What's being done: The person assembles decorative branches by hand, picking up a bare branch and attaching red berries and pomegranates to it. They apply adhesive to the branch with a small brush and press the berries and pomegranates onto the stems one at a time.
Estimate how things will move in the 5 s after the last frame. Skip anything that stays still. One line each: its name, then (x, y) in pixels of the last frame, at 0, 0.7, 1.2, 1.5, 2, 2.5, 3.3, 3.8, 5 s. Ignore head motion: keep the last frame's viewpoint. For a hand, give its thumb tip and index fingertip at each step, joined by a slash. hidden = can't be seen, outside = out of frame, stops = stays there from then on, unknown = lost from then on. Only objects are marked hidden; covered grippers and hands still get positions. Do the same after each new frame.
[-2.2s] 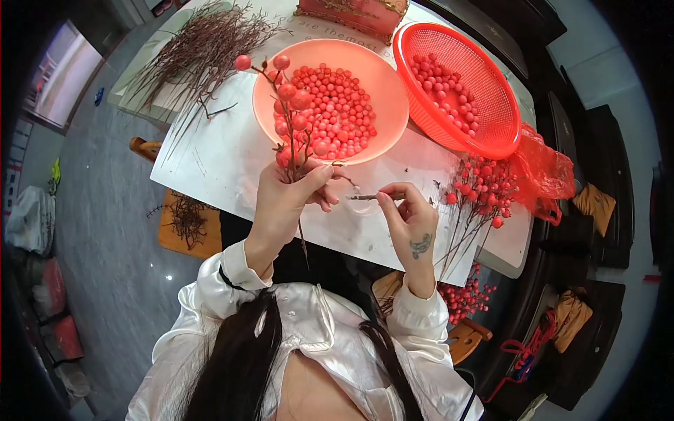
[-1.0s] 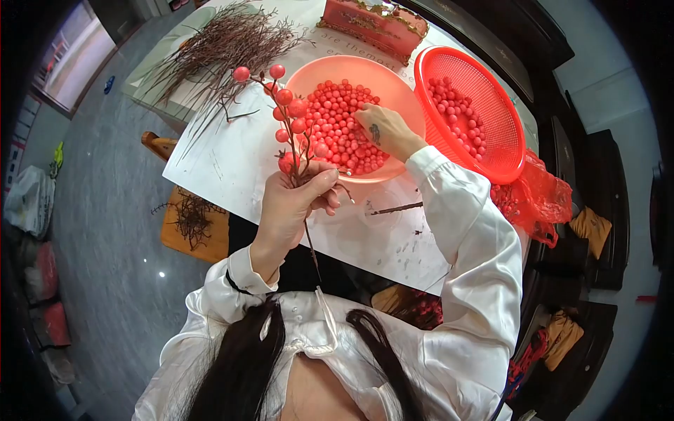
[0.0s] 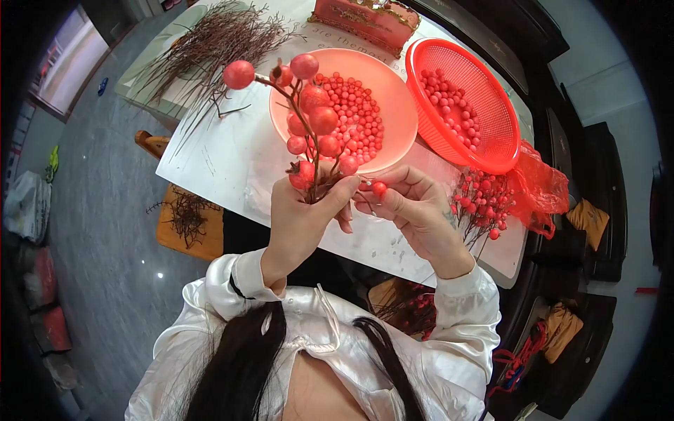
branch with red berries: (315, 153) (343, 158) (300, 140) (275, 135) (267, 141) (271, 145) (268, 164) (270, 166) (329, 152)
small red berry: (379, 188) (374, 191) (357, 172) (331, 155) (326, 158) (329, 160) (353, 169) (355, 172) (380, 157)
small red berry: hidden hidden hidden hidden hidden hidden (367, 207) (366, 208) (407, 175)
left hand: (352, 177)/(356, 182) (358, 184)/(360, 178) (338, 175)/(341, 164) (319, 168)/(317, 146) (309, 170)/(305, 137) (316, 174)/(308, 142) (343, 189)/(326, 156) (346, 192)/(325, 155) (338, 209)/(347, 191)
right hand: (388, 186)/(375, 179) (380, 188)/(369, 182) (390, 162)/(383, 149) (387, 126)/(384, 127) (383, 134)/(381, 134) (384, 126)/(383, 125) (375, 211)/(366, 198) (374, 210)/(365, 199) (417, 179)/(405, 164)

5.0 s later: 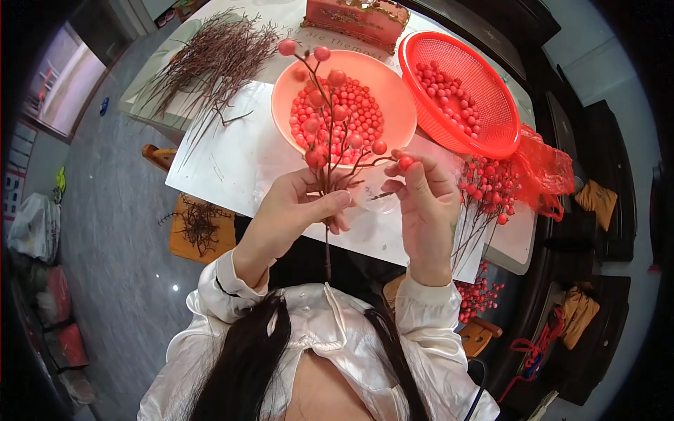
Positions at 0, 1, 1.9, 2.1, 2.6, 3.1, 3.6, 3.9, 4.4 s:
branch with red berries: (330, 147) (322, 137) (368, 143) (368, 142) (348, 137) (331, 130) (334, 128) (356, 141) (389, 171)
small glue brush: (385, 194) (383, 193) (436, 204) (427, 201) (390, 190) (399, 193) stops
small red berry: (379, 147) (373, 126) (413, 152) (413, 152) (392, 140) (374, 131) (377, 133) (398, 146) (424, 179)
small red berry: (405, 162) (395, 135) (429, 162) (429, 162) (412, 146) (394, 134) (398, 138) (421, 153) (445, 189)
red artificial pomegranate: hidden hidden hidden hidden hidden hidden hidden (476, 169) (415, 224)
left hand: (343, 200)/(351, 184) (330, 167)/(332, 167) (378, 178)/(373, 182) (377, 179)/(373, 183) (362, 172)/(356, 174) (345, 165)/(342, 166) (348, 171)/(345, 169) (367, 183)/(366, 180) (389, 216)/(391, 211)
right hand: (415, 164)/(403, 152) (389, 191)/(391, 186) (478, 222)/(470, 214) (469, 218)/(462, 210) (391, 192)/(397, 176) (488, 104)/(487, 103) (472, 103)/(472, 98) (476, 178)/(475, 167) (431, 228)/(409, 213)

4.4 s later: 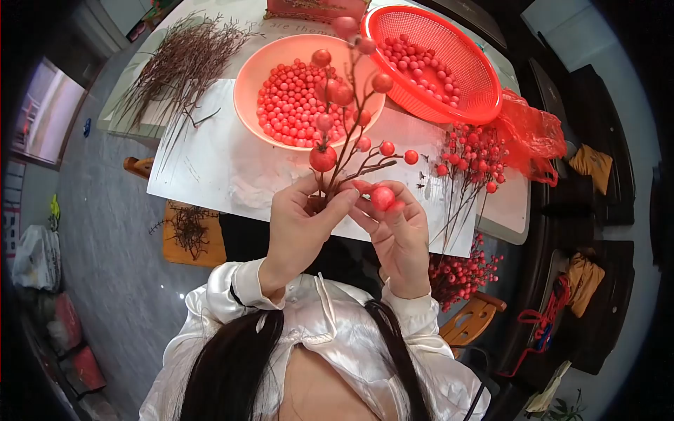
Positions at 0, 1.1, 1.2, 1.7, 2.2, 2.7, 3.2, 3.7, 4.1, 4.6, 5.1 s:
branch with red berries: (347, 145) (352, 150) (355, 150) (302, 127) (312, 133) (314, 136) (313, 137) (308, 136) (313, 135) (311, 129) (334, 142)
small red berry: (386, 148) (392, 150) (392, 153) (345, 121) (344, 131) (342, 132) (340, 133) (334, 133) (338, 131) (334, 130) (355, 142)
small red berry: (411, 157) (414, 158) (414, 161) (372, 122) (367, 132) (365, 133) (363, 134) (357, 133) (360, 132) (357, 129) (379, 145)
red artificial pomegranate: (382, 198) (376, 199) (376, 199) (345, 164) (343, 173) (343, 174) (341, 175) (337, 173) (340, 172) (339, 169) (353, 182)
left hand: (351, 193)/(354, 187) (354, 197)/(352, 187) (352, 196)/(351, 186) (312, 171)/(322, 163) (314, 171)/(328, 162) (316, 172)/(332, 166) (317, 176)/(328, 169) (311, 177)/(324, 168) (317, 174)/(327, 166) (317, 172)/(325, 164) (334, 189)/(342, 174)
right hand: (400, 201)/(375, 188) (392, 201)/(370, 185) (388, 200)/(370, 183) (467, 172)/(466, 168) (429, 174)/(432, 171) (438, 179)/(439, 175) (402, 188)/(404, 182) (445, 216)/(446, 212) (568, 170)/(568, 164) (552, 156)/(554, 159) (548, 150)/(550, 151)

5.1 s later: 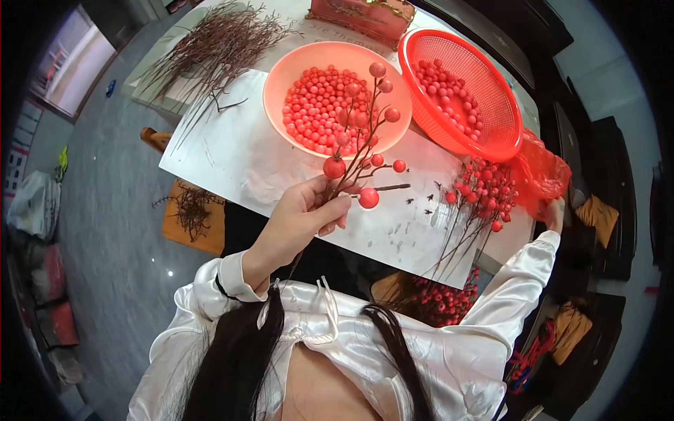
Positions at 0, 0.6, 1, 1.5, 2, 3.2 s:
branch with red berries: (357, 156) (350, 144) (335, 130) (329, 126) (325, 121) (315, 120)
small red berry: (377, 160) (370, 149) (356, 134) (350, 129) (345, 124) (335, 125)
small red berry: (399, 166) (391, 154) (377, 137) hidden hidden hidden
red artificial pomegranate: (368, 198) (367, 186) (355, 173) (350, 166) (346, 161) (336, 163)
red plastic bag: (540, 174) (551, 168) (544, 154) (548, 149) (555, 143) (555, 178)
left hand: (349, 202)/(358, 188) (345, 188)/(354, 179) (334, 175)/(341, 168) (330, 169)/(337, 163) (325, 162)/(333, 157) (313, 164)/(322, 160)
right hand: (557, 197)/(559, 198) (573, 179)/(568, 174) (554, 164)/(552, 155) (566, 162)/(563, 155) (545, 144)/(544, 140) (557, 201)/(560, 196)

